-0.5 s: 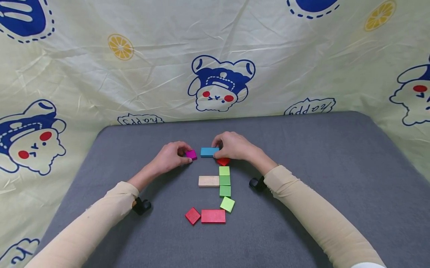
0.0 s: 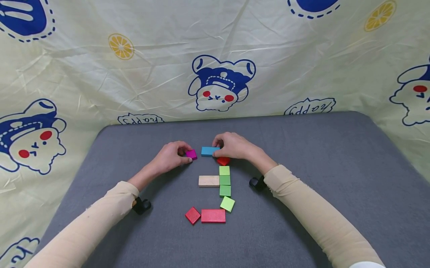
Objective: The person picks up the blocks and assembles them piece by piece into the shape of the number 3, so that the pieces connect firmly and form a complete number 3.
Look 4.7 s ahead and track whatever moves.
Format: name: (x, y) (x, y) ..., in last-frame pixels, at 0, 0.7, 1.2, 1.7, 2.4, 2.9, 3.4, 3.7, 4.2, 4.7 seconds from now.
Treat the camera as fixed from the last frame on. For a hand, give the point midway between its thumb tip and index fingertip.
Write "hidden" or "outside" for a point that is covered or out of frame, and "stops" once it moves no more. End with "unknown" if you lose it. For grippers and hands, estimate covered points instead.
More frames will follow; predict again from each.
right hand: (221, 152) (221, 153) (221, 153) (222, 153) (227, 151) (230, 152) (226, 152) stops

